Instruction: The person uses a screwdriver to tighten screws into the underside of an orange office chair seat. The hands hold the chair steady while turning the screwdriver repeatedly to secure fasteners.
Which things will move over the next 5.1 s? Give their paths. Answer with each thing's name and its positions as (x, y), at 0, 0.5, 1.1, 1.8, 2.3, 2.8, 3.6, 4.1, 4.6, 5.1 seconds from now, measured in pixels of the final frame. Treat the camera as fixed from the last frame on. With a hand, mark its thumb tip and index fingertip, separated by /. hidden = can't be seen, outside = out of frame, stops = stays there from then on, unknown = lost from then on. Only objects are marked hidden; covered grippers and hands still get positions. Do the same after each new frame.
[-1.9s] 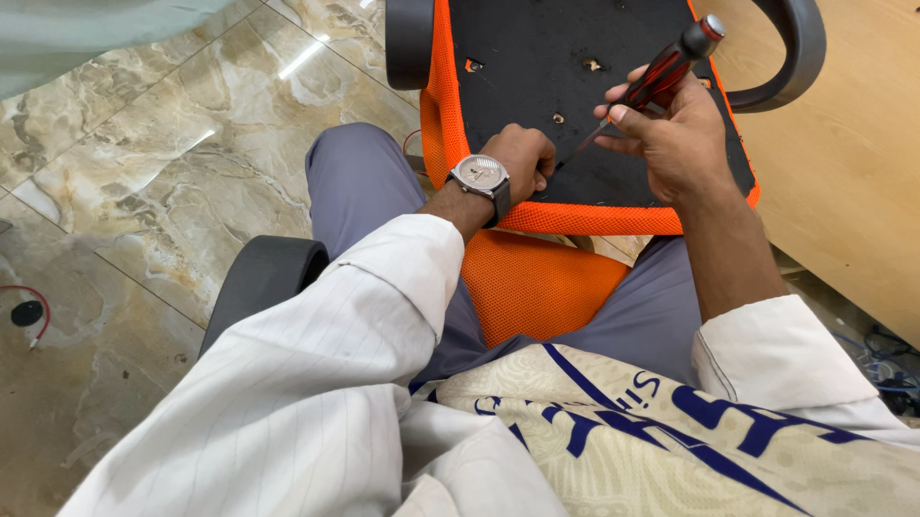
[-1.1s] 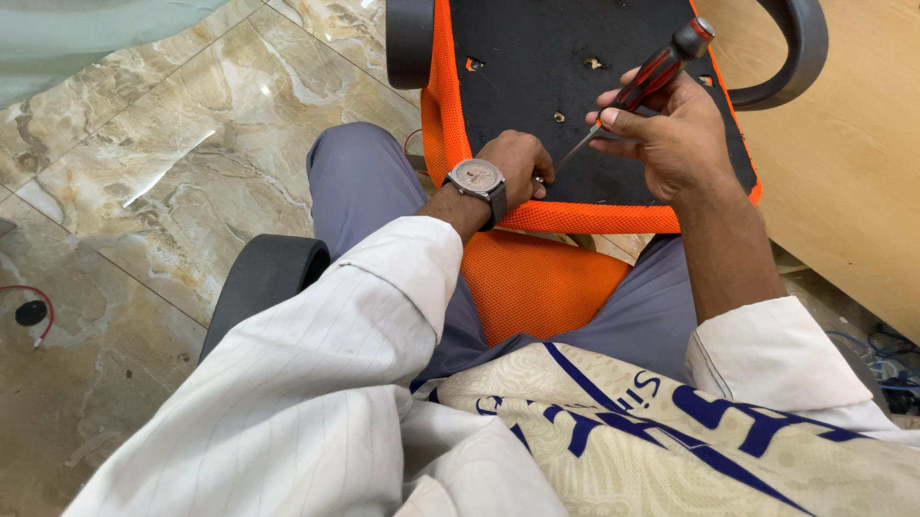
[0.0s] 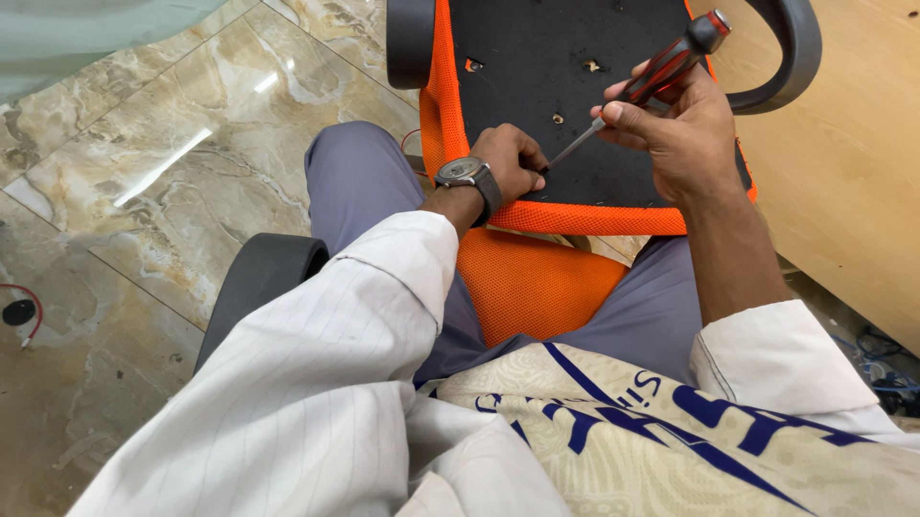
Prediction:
red and black screwdriver: (650, 80) (643, 82) (643, 81) (619, 69) (620, 78) (629, 120) (633, 79) (622, 71) (641, 91) (635, 71)
left hand: (541, 182)/(546, 167) (545, 181)/(548, 164) (552, 185)/(550, 167) (551, 176)/(549, 168) (558, 176)/(550, 166) (545, 174)/(539, 157) (549, 175)/(550, 162) (548, 170)/(552, 160) (547, 168)/(548, 161) (551, 162)/(552, 164)
right hand: (612, 105)/(640, 69) (586, 110)/(631, 76) (588, 109)/(621, 84) (575, 96)/(589, 71) (565, 120)/(595, 90) (572, 143)/(593, 121) (589, 120)/(597, 85) (597, 115)/(603, 70) (609, 119)/(626, 70) (585, 105)/(603, 71)

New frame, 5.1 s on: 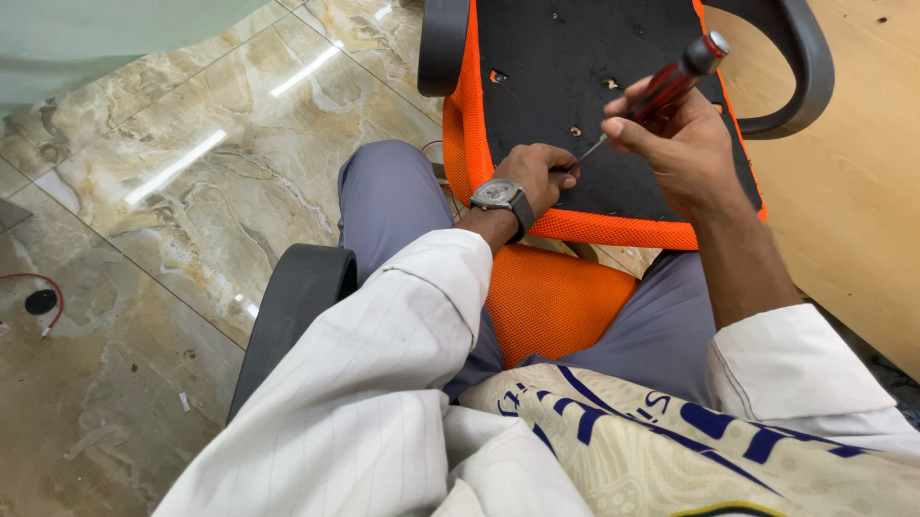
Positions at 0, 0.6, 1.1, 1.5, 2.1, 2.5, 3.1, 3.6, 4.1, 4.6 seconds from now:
red and black screwdriver: (661, 93) (662, 100) (657, 104) (655, 96) (656, 103) (649, 104) (656, 105) (665, 120) (657, 107) (660, 103)
right hand: (611, 124)/(629, 92) (606, 126)/(626, 106) (606, 127)/(633, 110) (615, 127)/(647, 79) (618, 111)/(649, 81) (621, 130)/(630, 96) (624, 125)/(644, 99) (641, 142)/(651, 111) (644, 133)/(651, 90) (649, 127)/(659, 87)

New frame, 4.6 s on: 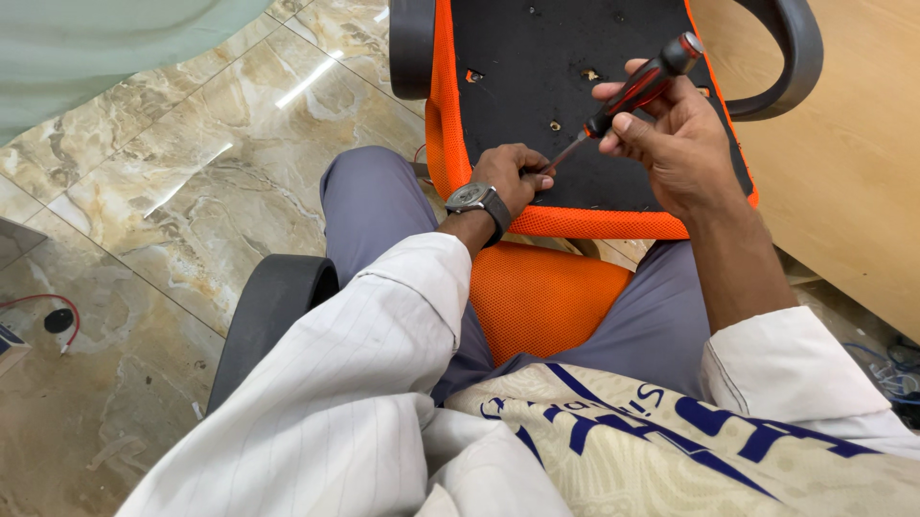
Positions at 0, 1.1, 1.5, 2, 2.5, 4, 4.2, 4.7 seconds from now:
red and black screwdriver: (634, 93) (619, 91) (628, 96) (625, 94) (628, 94) (615, 90) (625, 97) (624, 102)
right hand: (624, 119)/(634, 77) (603, 125)/(612, 84) (582, 127)/(608, 109) (571, 126)/(586, 108) (576, 123)/(590, 102) (589, 117)/(603, 75) (579, 114)/(596, 91) (564, 126)/(587, 120)

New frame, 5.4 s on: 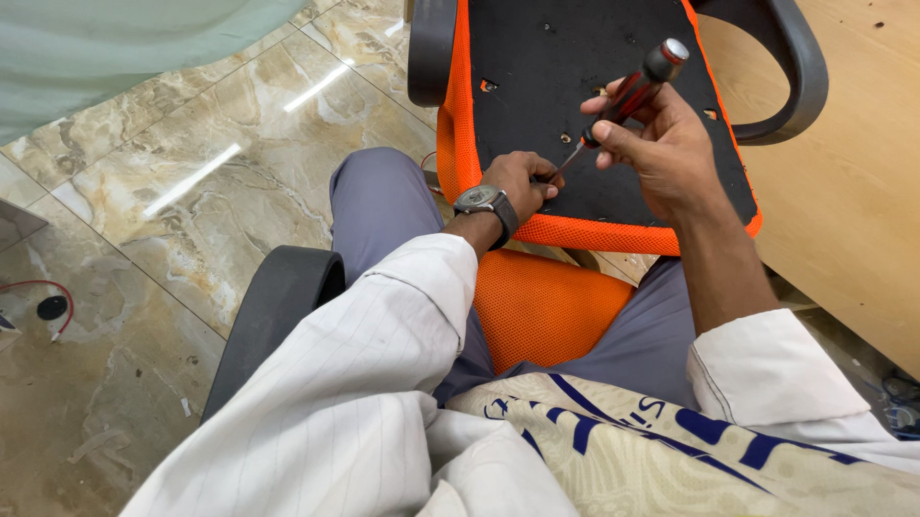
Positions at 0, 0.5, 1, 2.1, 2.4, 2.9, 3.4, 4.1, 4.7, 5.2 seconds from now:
red and black screwdriver: (625, 101) (630, 98) (634, 96) (645, 109) (644, 105) (643, 96) (637, 100) stops
left hand: (557, 188)/(561, 183) (555, 185)/(559, 181) (551, 185)/(559, 181) (567, 179)/(571, 178) (561, 183)/(561, 179) (562, 181)/(564, 169) (563, 177)/(566, 161) (569, 170)/(575, 163) (561, 175)/(572, 166) (556, 177)/(566, 167)
right hand: (599, 125)/(613, 92) (604, 129)/(609, 95) (584, 129)/(608, 106) (608, 135)/(626, 88) (608, 127)/(629, 94) (612, 119)/(641, 71) (610, 122)/(633, 74) (599, 124)/(613, 100) (607, 119)/(619, 84) (593, 121)/(614, 106)

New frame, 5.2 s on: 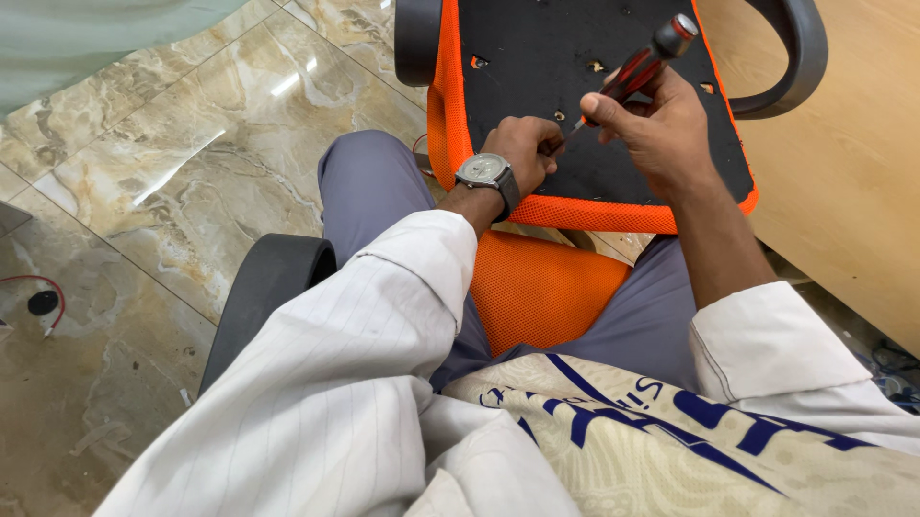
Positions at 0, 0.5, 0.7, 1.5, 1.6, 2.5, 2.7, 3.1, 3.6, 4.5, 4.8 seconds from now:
right hand: (587, 101)/(608, 85) (589, 92)/(605, 88) (612, 96)/(618, 56) (596, 91)/(613, 76) (595, 102)/(608, 68) (591, 98)/(609, 74) (608, 98)/(618, 55) (594, 94)/(608, 67) (594, 91)/(609, 64) (591, 101)/(607, 77) (611, 100)/(621, 54)

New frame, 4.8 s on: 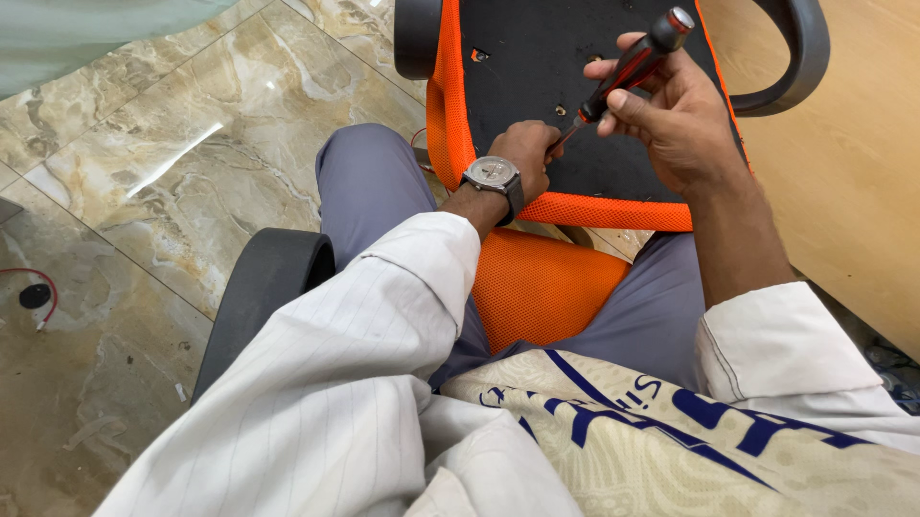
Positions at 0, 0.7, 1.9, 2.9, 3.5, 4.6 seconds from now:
left hand: (539, 168)/(550, 162) (545, 162)/(552, 158) (558, 157)/(557, 155) (554, 158)/(553, 155) (553, 161)/(553, 156) (535, 166)/(552, 158)
right hand: (617, 99)/(627, 53) (597, 97)/(613, 70) (588, 100)/(598, 81) (589, 103)/(608, 83) (579, 110)/(603, 93) (607, 95)/(615, 45)

